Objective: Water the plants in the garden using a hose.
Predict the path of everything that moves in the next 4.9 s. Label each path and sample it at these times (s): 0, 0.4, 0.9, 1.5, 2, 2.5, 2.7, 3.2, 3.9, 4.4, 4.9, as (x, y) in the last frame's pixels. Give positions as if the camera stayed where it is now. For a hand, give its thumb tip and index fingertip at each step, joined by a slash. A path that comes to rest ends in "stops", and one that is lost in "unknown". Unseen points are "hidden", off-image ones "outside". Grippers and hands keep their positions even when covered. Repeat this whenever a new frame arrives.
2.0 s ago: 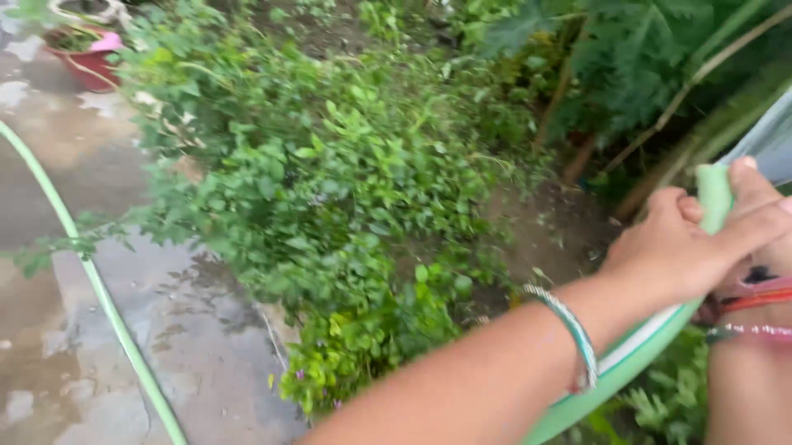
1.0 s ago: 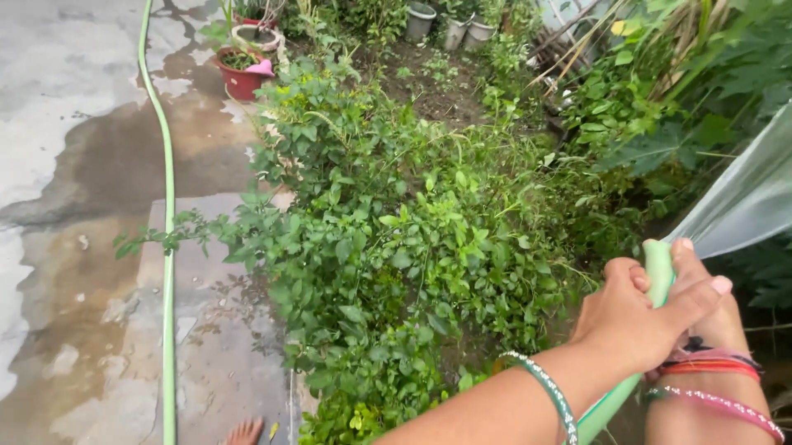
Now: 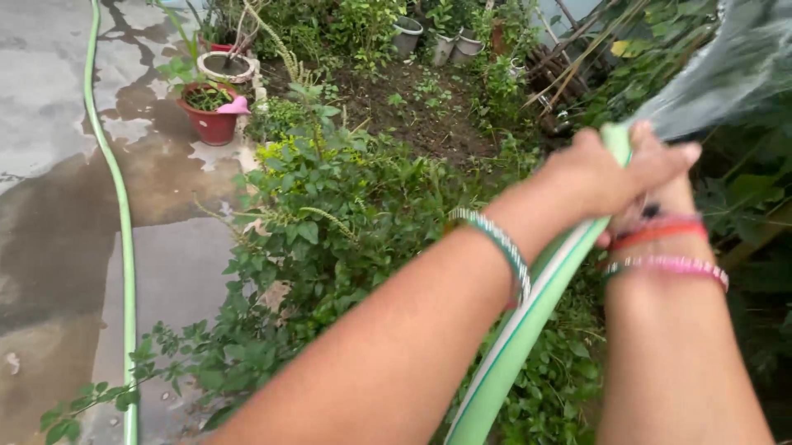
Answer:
light green garden hose: (544, 294) (536, 294) (521, 322) (490, 191) (480, 273) (501, 280) (528, 266) (538, 247) (528, 234) (609, 214) (646, 183)
left hand: (701, 154)/(601, 171) (640, 181)/(576, 198) (600, 189)/(560, 196) (612, 34)/(571, 62) (573, 153)/(540, 151) (601, 161)/(570, 153) (626, 148)/(591, 143) (653, 124)/(629, 115) (659, 110)/(639, 108) (783, 40)/(745, 86) outside/(764, 90)
right hand: (628, 142)/(594, 171) (617, 155)/(583, 173) (594, 180)/(565, 194) (618, 34)/(583, 44) (576, 140)/(547, 153) (615, 158)/(585, 174) (689, 149)/(648, 173) (660, 130)/(622, 163) (669, 116)/(630, 141) outside/(757, 132) unknown

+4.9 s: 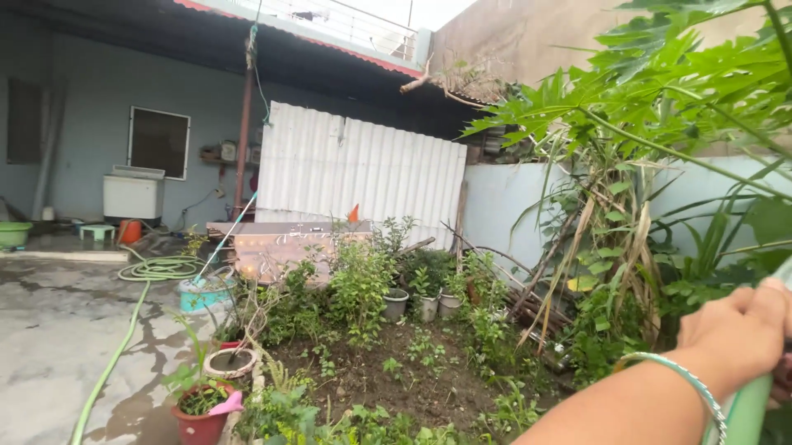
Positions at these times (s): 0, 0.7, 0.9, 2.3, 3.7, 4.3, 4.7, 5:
light green garden hose: (746, 408) (683, 432) (699, 435) (698, 431) outside outside outside outside
left hand: (773, 281)/(766, 308) (761, 259)/(691, 264) outside/(726, 254) outside/(741, 257) (734, 322)/(722, 341) (729, 414)/(715, 398) (786, 434)/(746, 426) outside

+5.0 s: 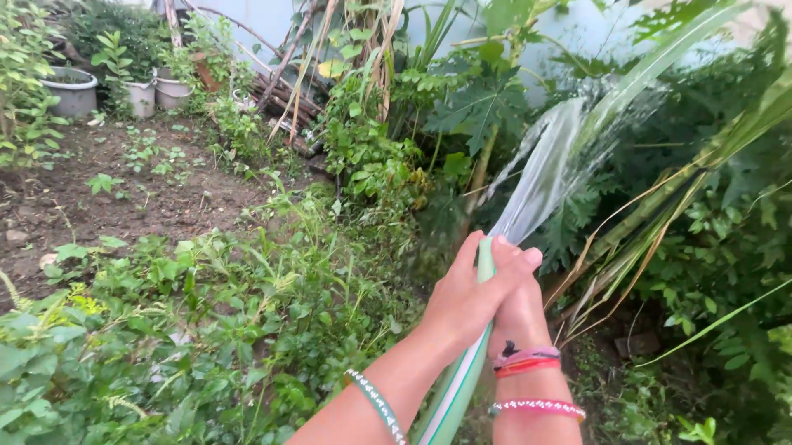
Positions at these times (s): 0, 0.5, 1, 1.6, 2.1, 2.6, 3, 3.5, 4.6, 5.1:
light green garden hose: (460, 381) (516, 351) (539, 349) (560, 434) outside outside (344, 414) (310, 404) outside outside
left hand: (527, 256)/(488, 235) (578, 212)/(518, 185) (635, 211)/(567, 185) (732, 339)/(648, 280) (735, 434)/(658, 366) (499, 316)/(480, 307) (322, 264)/(334, 270) (261, 285)/(268, 292) (536, 356)/(523, 352) (619, 380)/(578, 341)
right hand: (502, 236)/(489, 248) (554, 192)/(537, 202) (600, 190)/(578, 200) (687, 295)/(650, 300) (690, 379)/(653, 379) (490, 297)/(474, 304) (334, 261)/(324, 275) (276, 289)/(274, 306) (533, 345)/(514, 347) (607, 349)/(580, 352)

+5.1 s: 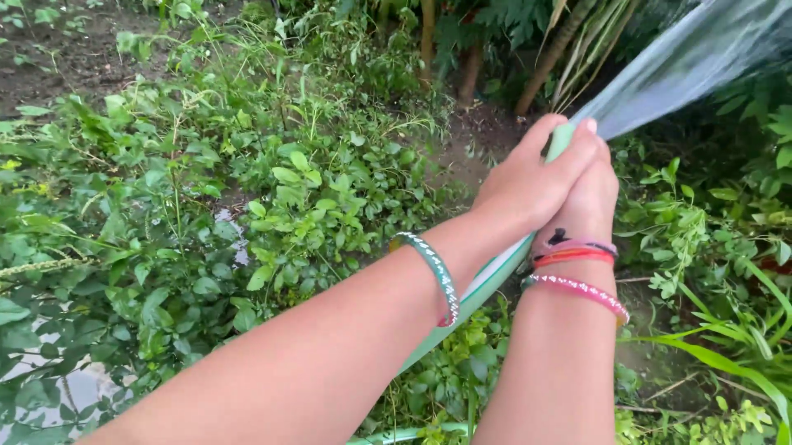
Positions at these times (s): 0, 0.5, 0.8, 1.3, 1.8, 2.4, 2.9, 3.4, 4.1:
light green garden hose: (489, 282) (371, 243) (311, 211) (290, 219) (388, 235) (468, 270) (451, 268) (385, 238) (325, 211)
left hand: (593, 138)/(560, 117) (368, 14)/(377, 16) outside (239, 11)/(277, 21) (423, 74)/(430, 87) (536, 103)/(522, 104) (487, 95)/(453, 88) (374, 61)/(367, 68) (264, 46)/(286, 56)
right hand: (592, 121)/(561, 130) (400, 9)/(383, 30) outside/(278, 9) (283, 16)/(274, 32) (446, 74)/(427, 84) (538, 87)/(514, 105) (485, 78)/(465, 101) (391, 57)/(377, 82) (299, 50)/(298, 73)

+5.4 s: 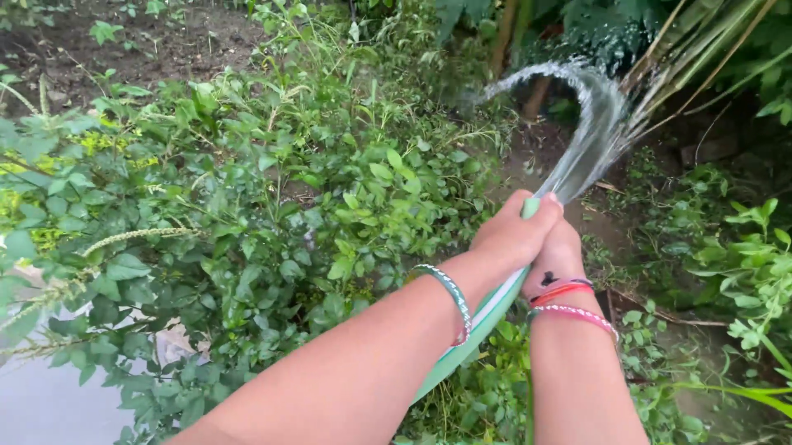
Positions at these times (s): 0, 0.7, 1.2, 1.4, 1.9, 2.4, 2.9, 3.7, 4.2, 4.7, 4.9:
light green garden hose: (490, 311) (465, 307) (380, 273) (363, 248) (340, 193) (362, 187) (448, 218) (491, 275) (438, 253) (389, 232) (369, 228)
left hand: (554, 200)/(539, 208) (517, 191)/(499, 192) (395, 141)/(388, 141) (356, 107)/(353, 109) (270, 11)/(282, 17) (307, 2)/(324, 4) (481, 34)/(469, 25) (625, 152)/(541, 68) (531, 119)/(466, 56) (433, 49)/(390, 16) (383, 45)/(353, 24)
right hand: (550, 195)/(524, 202) (513, 185)/(489, 195) (406, 137)/(390, 148) (371, 102)/(358, 115) (299, 7)/(295, 34) outside/(338, 17) (507, 25)/(475, 47) (597, 83)/(554, 103) (523, 56)/(486, 87) (427, 11)/(410, 44) (383, 14)/(373, 46)

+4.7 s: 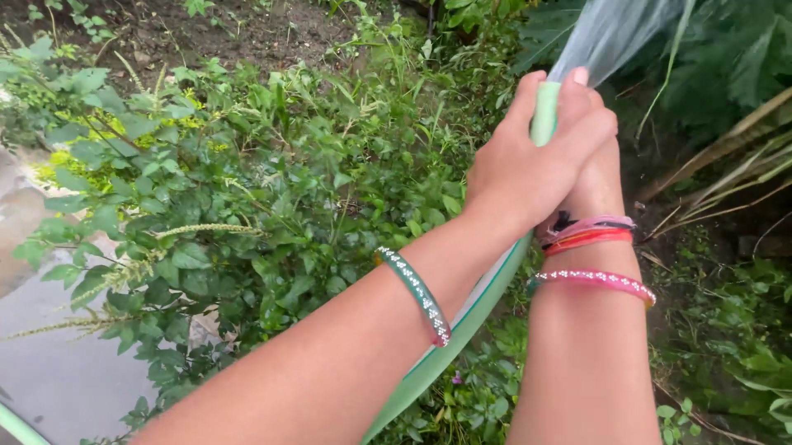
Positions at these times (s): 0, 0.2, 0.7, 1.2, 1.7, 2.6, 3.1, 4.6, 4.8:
light green garden hose: (485, 297) (465, 287) (472, 288) (519, 315) (547, 356) (515, 341) (504, 324) (480, 321) (482, 323)
left hand: (612, 125)/(538, 70) (550, 110)/(492, 70) (551, 133)/(492, 100) (670, 204)/(598, 132) (782, 275)/(684, 184) (700, 236)/(608, 172) (652, 200)/(573, 151) (578, 191)/(506, 167) (580, 193)/(505, 167)
right hand: (582, 72)/(546, 100) (529, 66)/(502, 94) (531, 94)/(501, 116) (651, 145)/(595, 139) (732, 203)/(681, 211) (639, 182)/(614, 197) (613, 158)/(588, 171) (547, 164)/(524, 174) (548, 164)/(525, 174)

